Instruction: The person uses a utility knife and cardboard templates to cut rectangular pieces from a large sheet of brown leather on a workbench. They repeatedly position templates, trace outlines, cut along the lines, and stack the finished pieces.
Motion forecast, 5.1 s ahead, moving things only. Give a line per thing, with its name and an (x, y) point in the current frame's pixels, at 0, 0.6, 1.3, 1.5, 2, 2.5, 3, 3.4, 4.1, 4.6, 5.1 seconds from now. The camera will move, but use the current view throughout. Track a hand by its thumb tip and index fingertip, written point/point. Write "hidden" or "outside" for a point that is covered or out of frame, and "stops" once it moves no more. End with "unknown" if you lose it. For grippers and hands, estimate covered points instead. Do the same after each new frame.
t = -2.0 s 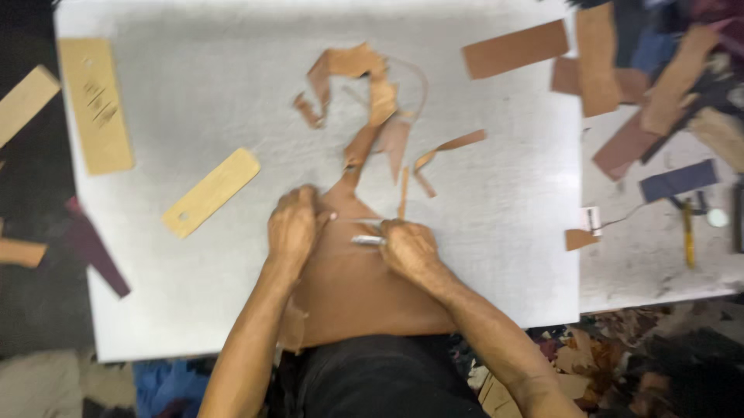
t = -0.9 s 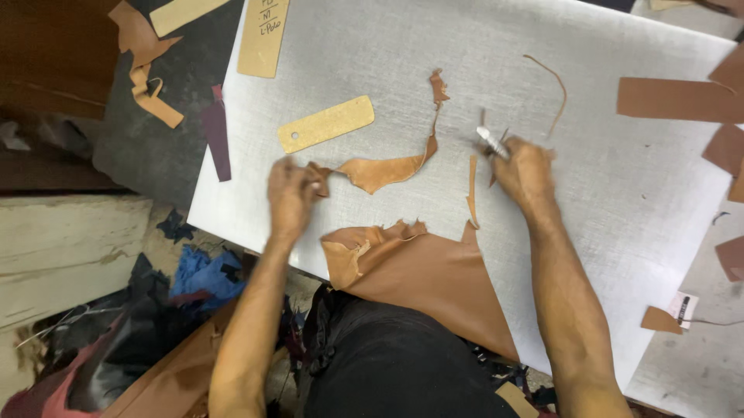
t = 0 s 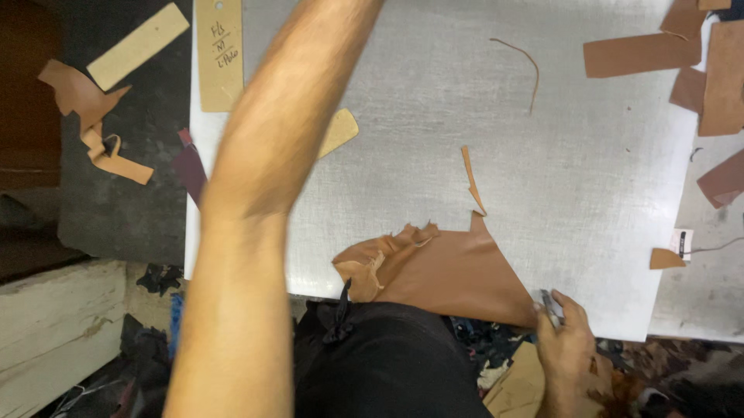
metal utility knife: (551, 308) (546, 315) (575, 240) (586, 211) (626, 271) (624, 281) (613, 279) (607, 258) (493, 128) (514, 139) (541, 128)
large brown leather sheet: (448, 273) (456, 284) (485, 290) (470, 230) (465, 230) (455, 230) (459, 227) (465, 233) (462, 226) (470, 233) (462, 237)
cardboard template with handwriting: (220, 49) (220, 49) (220, 49) (220, 49) (220, 49) (220, 49) (220, 49) (220, 49) (220, 49) (220, 49) (334, 93)
right hand: (543, 305)/(560, 294) (525, 286)/(535, 284) (526, 255)/(534, 251) (581, 211)/(590, 201) (604, 262)/(621, 269) (608, 276)/(615, 288) (595, 278)/(602, 286) (592, 259)/(590, 258) (482, 139)/(494, 139) (514, 147)/(517, 145) (524, 130)/(531, 135)

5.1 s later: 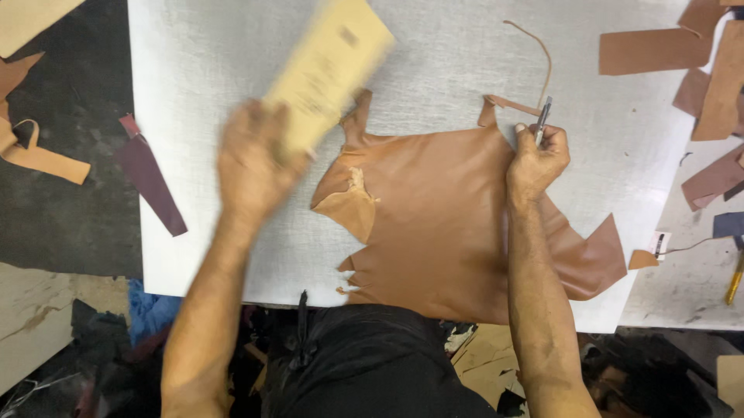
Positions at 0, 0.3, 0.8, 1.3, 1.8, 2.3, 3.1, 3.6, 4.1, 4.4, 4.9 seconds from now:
metal utility knife: (542, 122) (548, 140) (473, 173) (373, 203) (404, 220) (382, 201) (483, 183) (376, 162) (514, 120) (499, 137) (501, 197)
large brown leather sheet: (442, 226) (442, 226) (442, 226) (450, 234) (442, 236) (461, 235) stops
cardboard template with handwriting: (323, 79) (452, 167) (437, 166) (421, 162) (449, 186) (427, 173) stops
left hand: (309, 152)/(280, 104) (413, 209)/(414, 172) (364, 196)/(360, 181) (312, 203)/(303, 193) (280, 234)/(276, 239) (355, 221)/(345, 204) (377, 219)/(362, 197) (454, 233)/(422, 185) (440, 225)/(420, 188) (411, 191)/(442, 153) (407, 195)/(456, 155)
right hand: (523, 122)/(530, 128) (520, 143)/(523, 133) (474, 182)/(479, 157) (386, 202)/(373, 176) (413, 219)/(400, 193) (397, 206)/(389, 179) (492, 182)/(492, 164) (405, 163)/(382, 154) (536, 138)/(512, 117) (504, 156)/(505, 135) (499, 196)/(501, 175)

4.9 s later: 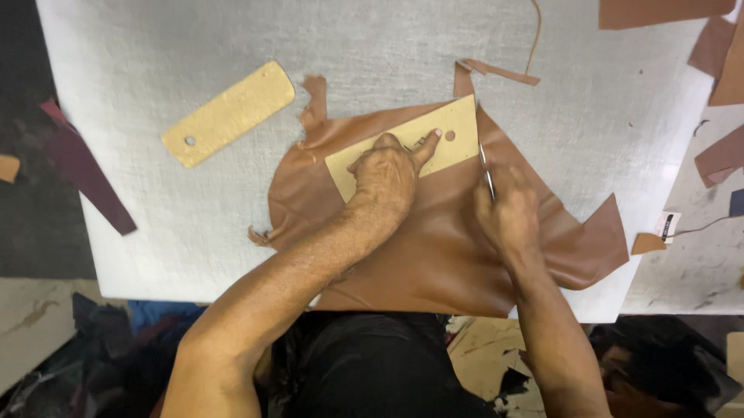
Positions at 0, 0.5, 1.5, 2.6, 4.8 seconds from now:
metal utility knife: (487, 176) (381, 205) (387, 208) (444, 128) (605, 234)
cardboard template with handwriting: (405, 147) (410, 148) (413, 150) outside hidden
cut rectangular brown leather piece: hidden hidden hidden (483, 133) (571, 60)
left hand: (385, 178)/(436, 131) (412, 134)/(442, 133) (412, 143)/(444, 135) (293, 46)/(295, 17) unknown
right hand: (485, 175)/(487, 152) (384, 216)/(384, 193) (409, 227)/(385, 201) (465, 132)/(473, 121) (587, 240)/(600, 246)

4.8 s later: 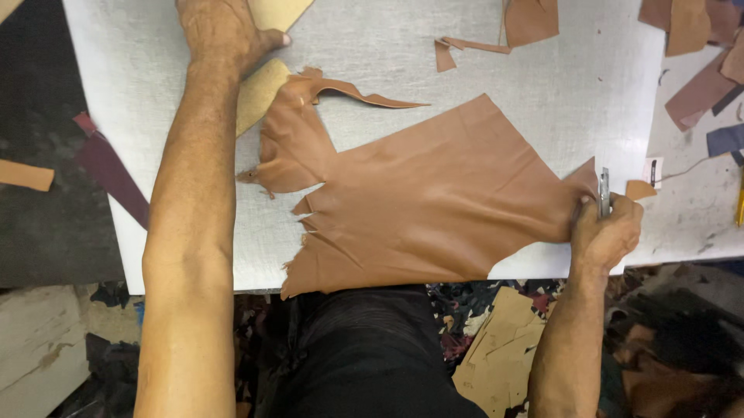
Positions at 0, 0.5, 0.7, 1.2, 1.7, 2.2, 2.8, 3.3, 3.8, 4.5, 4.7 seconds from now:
metal utility knife: (604, 194) (430, 265) (431, 277) (689, 217) (660, 203) (584, 92) (402, 138) (403, 159) (439, 193) (462, 187) (438, 192)
large brown leather sheet: (430, 203) (433, 188) (433, 188) (438, 191) (433, 193) (421, 194) (423, 204) (432, 193) (432, 204) stops
cardboard template with handwriting: hidden (332, 241) (332, 278) (673, 137) (613, 132) (476, 78) (367, 194) stops
right hand: (588, 203)/(602, 206) (421, 267)/(415, 243) (427, 282)/(416, 254) (651, 195)/(657, 194) (626, 190)/(626, 191) (541, 110)/(543, 91) (410, 147)/(399, 130) (416, 161)/(407, 137) (449, 195)/(443, 179) (456, 183)/(451, 171) (442, 186)/(431, 166)

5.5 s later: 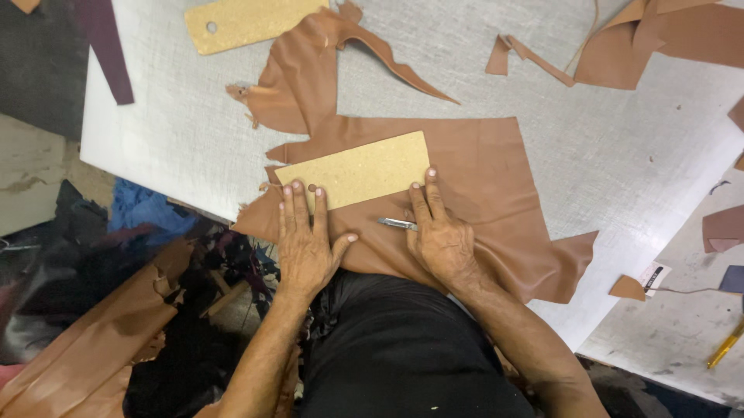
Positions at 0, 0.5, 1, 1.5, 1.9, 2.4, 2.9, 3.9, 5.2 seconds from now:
metal utility knife: (398, 223) (415, 206) (452, 193) (322, 159) (312, 163) (435, 122) (449, 145) (320, 205) (479, 175)
cardboard template with handwriting: (353, 170) (359, 165) (367, 164) (368, 163) (377, 167) (367, 171) (367, 165) (396, 163) (374, 167)
left hand: (358, 236)/(318, 188) (367, 234)/(326, 185) (386, 240)/(345, 185) (404, 233)/(370, 178) (406, 237)/(377, 188) (390, 228)/(372, 183) (362, 189)/(407, 150) (389, 150)/(409, 148) (342, 187)/(385, 153)
right hand: (411, 214)/(417, 186) (427, 209)/(427, 174) (442, 200)/(453, 167) (356, 170)/(329, 151) (340, 175)/(316, 155) (448, 144)/(422, 118) (449, 156)/(450, 137) (316, 206)/(316, 188) (504, 189)/(485, 166)

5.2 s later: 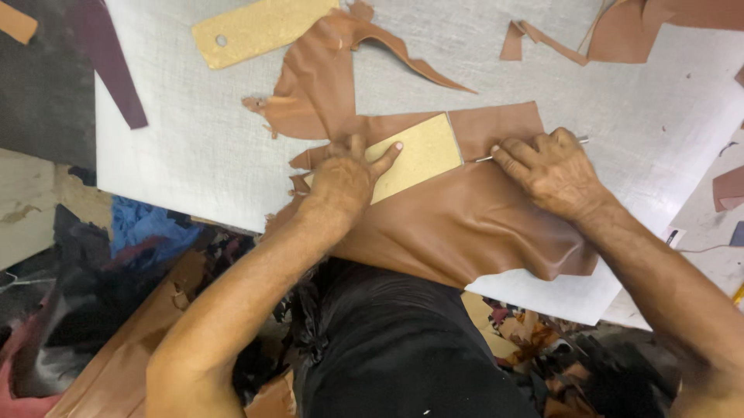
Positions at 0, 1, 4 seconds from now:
metal utility knife: (493, 158) (573, 74) (465, 231)
cardboard template with handwriting: (389, 161) (267, 25) (267, 25)
left hand: (358, 184)/(397, 146) (407, 129)/(406, 99) unknown
right hand: (519, 170)/(498, 149) (606, 59)/(612, 35) (461, 227)/(461, 215)

